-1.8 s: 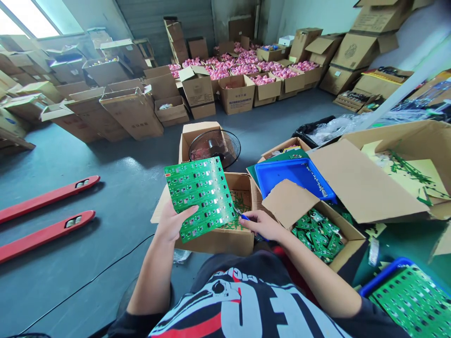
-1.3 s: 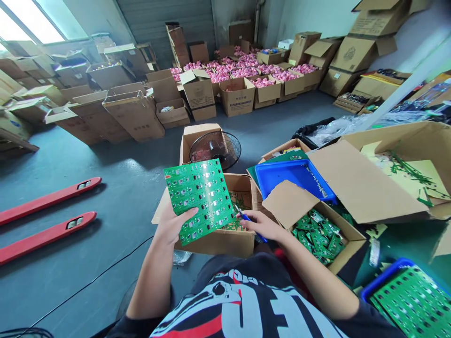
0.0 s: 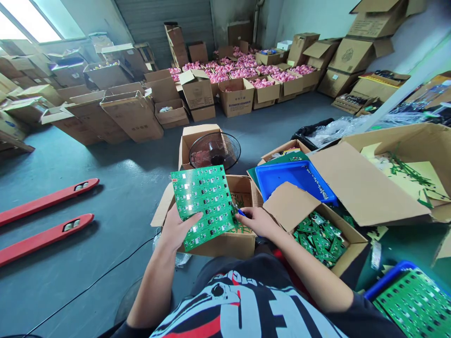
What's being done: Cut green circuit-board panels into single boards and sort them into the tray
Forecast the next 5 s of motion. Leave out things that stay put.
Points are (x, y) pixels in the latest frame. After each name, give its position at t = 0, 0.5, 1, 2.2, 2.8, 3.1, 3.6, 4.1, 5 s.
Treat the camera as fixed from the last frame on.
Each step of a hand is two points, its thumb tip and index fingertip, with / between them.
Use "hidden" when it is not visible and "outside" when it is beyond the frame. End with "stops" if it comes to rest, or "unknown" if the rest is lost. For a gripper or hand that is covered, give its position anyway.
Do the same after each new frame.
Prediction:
green circuit-board panel: (203, 206) (203, 207) (207, 210) (207, 215) (206, 214) (210, 213) (207, 214) (206, 215) (195, 210)
blue-handled cutting pliers: (241, 212) (246, 212) (248, 212) (247, 210) (247, 209) (239, 202) (245, 204) (245, 205) (245, 194)
left hand: (204, 213)/(197, 198) (200, 215)/(196, 197) (202, 219)/(199, 201) (200, 224)/(197, 204) (201, 224)/(198, 204) (205, 220)/(202, 204) (202, 222)/(200, 202) (201, 224)/(198, 204) (196, 215)/(192, 201)
right hand: (235, 216)/(239, 222) (239, 215)/(237, 220) (239, 211)/(245, 221) (240, 209)/(240, 218) (238, 207)/(244, 218) (234, 205)/(236, 212) (237, 200)/(236, 208) (239, 202)/(239, 213) (237, 192)/(238, 198)

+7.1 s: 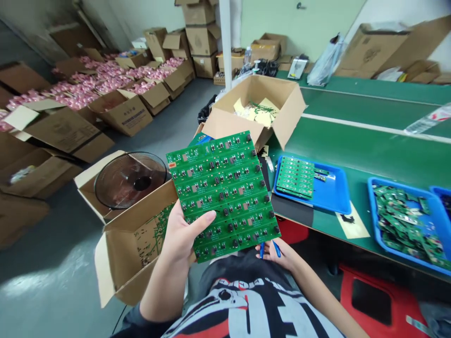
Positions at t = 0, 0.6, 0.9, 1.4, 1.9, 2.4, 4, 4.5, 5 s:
green circuit-board panel: (223, 196) (292, 172) (283, 135) (271, 122) (278, 116) (296, 122) (305, 143) (302, 166) (317, 149)
blue-handled cutting pliers: (269, 248) (302, 239) (309, 225) (320, 214) (318, 216) (312, 215) hidden hidden hidden
left hand: (216, 213)/(205, 194) (289, 182)/(264, 154) (281, 141)/(268, 128) (264, 127)/(257, 119) (271, 125)/(267, 117) (284, 129)/(281, 119) (298, 144)/(290, 135) (300, 140)/(307, 143) (289, 148)/(295, 136)
right hand: (264, 233)/(260, 237) (304, 231)/(300, 232) (313, 213)/(310, 217) (307, 206)/(320, 217) (312, 208)/(331, 223) (309, 207)/(326, 217) (316, 171)/(311, 162) (325, 174)/(321, 165) (335, 169)/(339, 162)

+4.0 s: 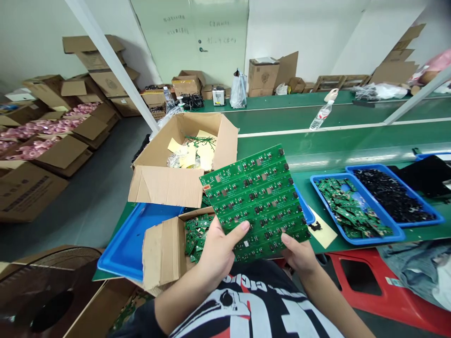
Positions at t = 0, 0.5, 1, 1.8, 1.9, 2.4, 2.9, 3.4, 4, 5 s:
green circuit-board panel: (256, 204) (266, 264) (271, 207) (267, 223) (267, 224) (258, 220) (256, 214) (254, 220) (252, 242) (245, 219)
left hand: (248, 224)/(235, 202) (248, 233)/(258, 229) (241, 230)/(242, 204) (248, 219)/(243, 196) (251, 222)/(246, 198) (248, 221)/(241, 204) (244, 214)/(239, 198) (242, 222)/(236, 209) (240, 243)/(233, 231) (246, 221)/(239, 212)
right hand: (281, 237)/(271, 215) (294, 250)/(284, 240) (297, 222)/(296, 205) (287, 215)/(280, 206) (284, 219)/(277, 208) (270, 222)/(268, 214) (264, 215)/(267, 209) (262, 220)/(265, 215) (260, 242)/(263, 238) (290, 206)/(293, 209)

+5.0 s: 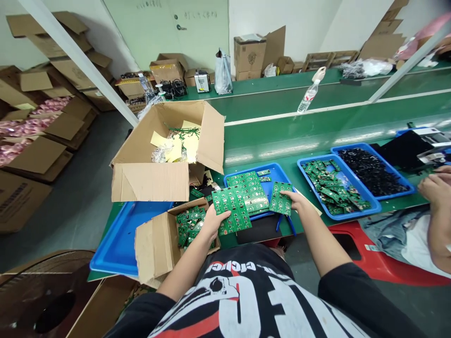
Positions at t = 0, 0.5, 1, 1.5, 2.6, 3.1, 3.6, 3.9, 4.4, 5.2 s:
green circuit-board panel: (231, 209) (235, 194) (246, 201) (245, 202) (274, 189) (288, 188) (286, 188) (279, 187) (274, 191) (272, 222)
green circuit-board section: hidden hidden hidden hidden (236, 202) (241, 204) (245, 206) stops
left hand: (232, 211)/(226, 203) (231, 196)/(229, 189) (236, 199)/(233, 190) (241, 202)/(238, 196) (240, 199)/(238, 197) unknown
right hand: (276, 191)/(279, 194) (262, 193)/(260, 186) (254, 204)/(253, 194) (250, 202)/(248, 193) (277, 186)/(274, 185) (305, 187)/(290, 172) (305, 187)/(288, 171) (295, 188)/(277, 175) (289, 193)/(268, 184) (278, 225)/(283, 213)

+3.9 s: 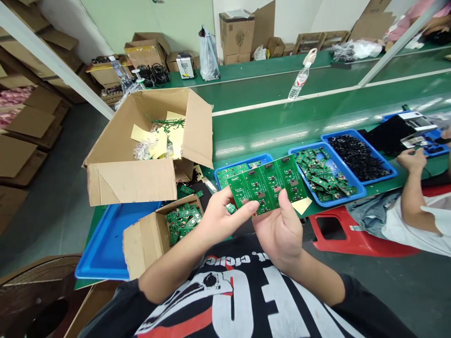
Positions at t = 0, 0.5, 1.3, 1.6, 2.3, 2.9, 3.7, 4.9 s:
green circuit-board panel: (267, 186) (261, 190) (259, 226) (258, 224) (246, 195) (240, 201) (242, 232) (238, 204)
left hand: (253, 203)/(253, 201) (254, 211)/(250, 212) (228, 213)/(241, 210) (228, 212)/(239, 208) (233, 190)/(227, 200) (229, 194)/(223, 206) (230, 225)/(227, 238) (242, 212)/(240, 214)
right hand: (284, 186)/(265, 173) (277, 192)/(255, 182) (266, 228)/(271, 214) (261, 221)/(261, 209) (244, 194)/(242, 184) (238, 200)/(237, 188) (236, 230)/(238, 227) (241, 210)/(242, 212)

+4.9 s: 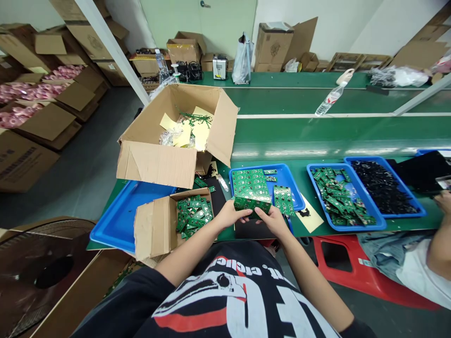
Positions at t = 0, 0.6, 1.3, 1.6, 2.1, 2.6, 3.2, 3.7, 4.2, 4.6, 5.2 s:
green circuit-board panel: (252, 204) (252, 205) (249, 201) (249, 201) (246, 202) (244, 203) (245, 207) (243, 206) (246, 201) stops
left hand: (255, 212)/(252, 214) (253, 208)/(250, 210) (241, 197)/(240, 202) (238, 193)/(237, 197) (244, 194)/(238, 204) (241, 197)/(238, 207) (244, 202)/(242, 208) (241, 200)/(240, 208) (225, 193)/(225, 199) (229, 198)/(226, 195) (239, 202)/(233, 200)
right hand: (255, 210)/(254, 213) (251, 206)/(254, 207) (261, 195)/(263, 195) (258, 191)/(262, 196) (248, 194)/(250, 203) (245, 198)/(245, 204) (246, 200)/(246, 207) (244, 199)/(244, 206) (259, 196)/(260, 201) (259, 203)/(262, 204) (275, 189)/(278, 185)

